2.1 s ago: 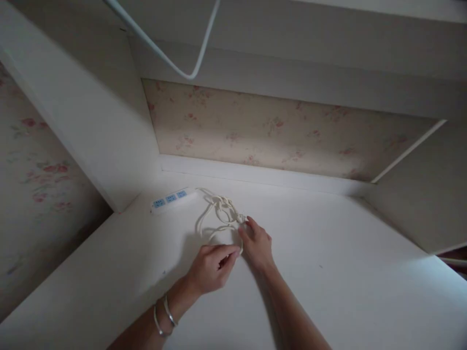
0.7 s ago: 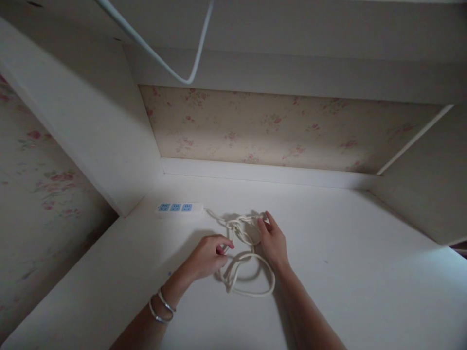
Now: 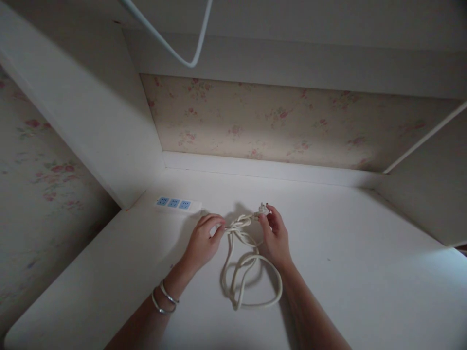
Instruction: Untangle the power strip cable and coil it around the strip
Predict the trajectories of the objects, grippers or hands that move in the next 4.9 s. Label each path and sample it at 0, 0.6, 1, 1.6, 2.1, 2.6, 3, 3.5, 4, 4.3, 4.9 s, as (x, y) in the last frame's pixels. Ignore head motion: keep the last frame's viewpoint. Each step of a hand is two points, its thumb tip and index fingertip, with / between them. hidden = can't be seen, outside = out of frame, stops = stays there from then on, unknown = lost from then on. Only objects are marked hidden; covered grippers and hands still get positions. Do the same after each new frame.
white power strip with blue sockets and cable: (177, 204) (172, 204) (171, 205) (168, 205) (168, 204) (167, 204) (167, 205) (167, 205) (169, 205) stops
left hand: (222, 226)/(227, 225) (227, 224)/(231, 225) (229, 229)/(234, 225) (226, 225)/(231, 226) (228, 234)/(231, 235) (223, 232)/(230, 230) (221, 232)/(231, 229) (222, 231)/(230, 228) (221, 234)/(229, 232) (221, 235)/(230, 233) (233, 241)/(235, 234)
right hand: (263, 216)/(264, 207) (256, 223)/(260, 210) (250, 226)/(243, 219) (240, 238)/(233, 226) (242, 231)/(237, 219) (241, 233)/(235, 220) (240, 237)/(232, 224) (240, 237)/(230, 228) (235, 245)/(234, 232) (236, 248)/(234, 232) (237, 242)/(234, 233)

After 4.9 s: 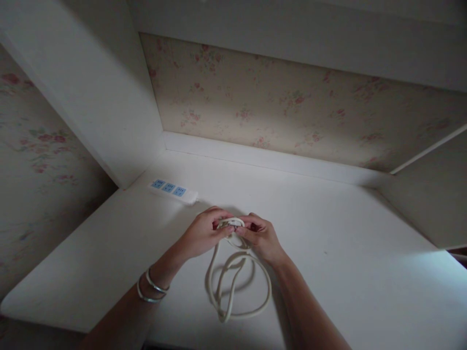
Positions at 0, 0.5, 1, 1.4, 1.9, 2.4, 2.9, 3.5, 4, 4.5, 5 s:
white power strip with blue sockets and cable: (171, 190) (172, 190) (172, 190) (171, 189) (173, 197) (158, 244) (156, 241) stops
left hand: (234, 229)/(236, 222) (231, 224)/(230, 220) (228, 217)/(228, 216) (199, 212)/(210, 201) (212, 216)/(209, 217) (210, 212)/(208, 210) (235, 223)/(236, 216) (233, 226)/(236, 224) (230, 216)/(232, 218) (224, 209)/(225, 214) (224, 209)/(228, 206)
right hand: (238, 230)/(235, 221) (237, 225)/(233, 218) (238, 225)/(236, 217) (243, 220)/(240, 215) (260, 207)/(258, 205) (257, 215)/(251, 214) (247, 221)/(241, 215) (255, 213)/(251, 212) (237, 230)/(235, 221) (242, 231)/(257, 236) (235, 228)/(237, 238)

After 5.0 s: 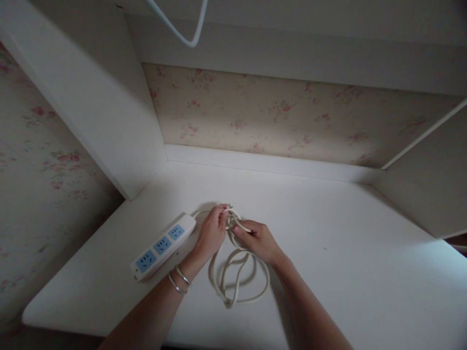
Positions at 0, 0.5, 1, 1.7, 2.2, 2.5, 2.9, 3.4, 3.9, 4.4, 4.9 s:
white power strip with blue sockets and cable: (165, 244) (165, 244) (166, 243) (167, 244) (167, 243) (166, 243) (169, 241) (175, 237) stops
left hand: (225, 213)/(229, 210) (225, 211)/(225, 217) (225, 209)/(226, 212) (239, 230)/(241, 230) (240, 233)/(242, 231) (239, 236)/(241, 233) (240, 234)/(243, 233) (233, 220)/(237, 217) (234, 228)/(239, 221) (233, 218)/(235, 220) (231, 219)/(231, 219)
right hand: (236, 230)/(239, 239) (242, 247)/(253, 252) (262, 219)/(265, 232) (268, 206)/(262, 209) (267, 207)/(261, 212) (257, 213)/(252, 212) (271, 205)/(270, 207) (273, 206)/(273, 205) (254, 215)/(253, 209) (261, 212)/(257, 206) (250, 221)/(244, 215)

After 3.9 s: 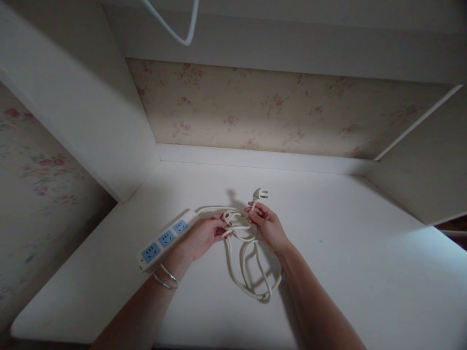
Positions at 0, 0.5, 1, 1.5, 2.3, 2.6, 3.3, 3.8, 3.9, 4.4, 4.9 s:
left hand: (230, 226)/(235, 219) (229, 216)/(230, 218) (226, 217)/(227, 217) (228, 217)/(230, 215) (233, 224)/(236, 220) (228, 218)/(230, 213) (214, 215)/(224, 213) (218, 219)/(228, 222) (217, 218)/(229, 218) (220, 227)/(235, 227) (228, 224)/(225, 219)
right hand: (250, 212)/(249, 206) (256, 209)/(252, 202) (246, 218)/(240, 212) (238, 226)/(238, 223) (236, 228)/(230, 212) (234, 233)/(225, 218) (245, 218)/(238, 212) (238, 233)/(234, 236) (242, 228)/(238, 232) (257, 219)/(251, 215) (253, 215)/(253, 207)

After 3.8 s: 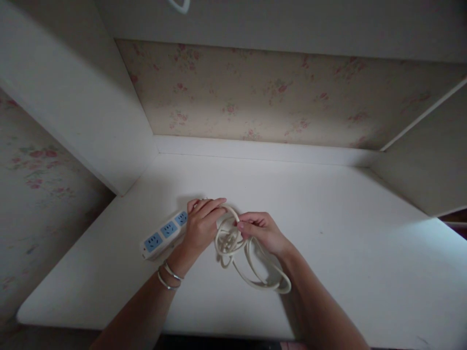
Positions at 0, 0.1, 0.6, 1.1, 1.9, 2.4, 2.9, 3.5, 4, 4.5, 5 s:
left hand: (217, 211)/(228, 214) (216, 211)/(228, 210) (219, 219)/(234, 219) (227, 216)/(225, 211) (233, 214)/(235, 217) (234, 214)/(233, 220) (234, 216)/(236, 216) (226, 206)/(230, 219) (227, 210)/(231, 215) (223, 210)/(227, 210) (223, 206)/(223, 206)
right hand: (237, 225)/(233, 228) (241, 220)/(237, 224) (257, 210)/(251, 207) (253, 207)/(253, 199) (253, 201)/(253, 203) (235, 215)/(236, 209) (256, 197)/(260, 194) (250, 202)/(252, 196) (258, 199)/(259, 197) (261, 196)/(262, 195) (256, 210)/(253, 211)

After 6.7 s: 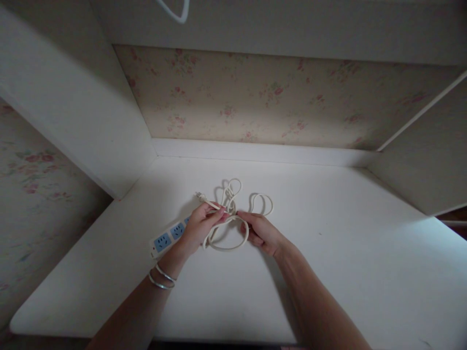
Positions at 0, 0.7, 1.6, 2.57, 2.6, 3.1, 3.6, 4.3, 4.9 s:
white power strip with blue sockets and cable: (180, 231) (177, 228) (175, 224) (173, 223) stops
left hand: (227, 210)/(223, 209) (228, 212)/(228, 218) (229, 215)/(224, 227) (218, 207)/(219, 215) (217, 205)/(218, 214) (218, 205)/(218, 215) (224, 216)/(221, 223) (230, 222)/(228, 227) (232, 232)/(231, 243)
right hand: (239, 211)/(238, 222) (232, 218)/(224, 215) (230, 222)/(224, 219) (242, 210)/(250, 221) (244, 209)/(252, 220) (279, 190)/(275, 203) (290, 189)/(287, 191) (255, 203)/(254, 210) (255, 201)/(254, 205)

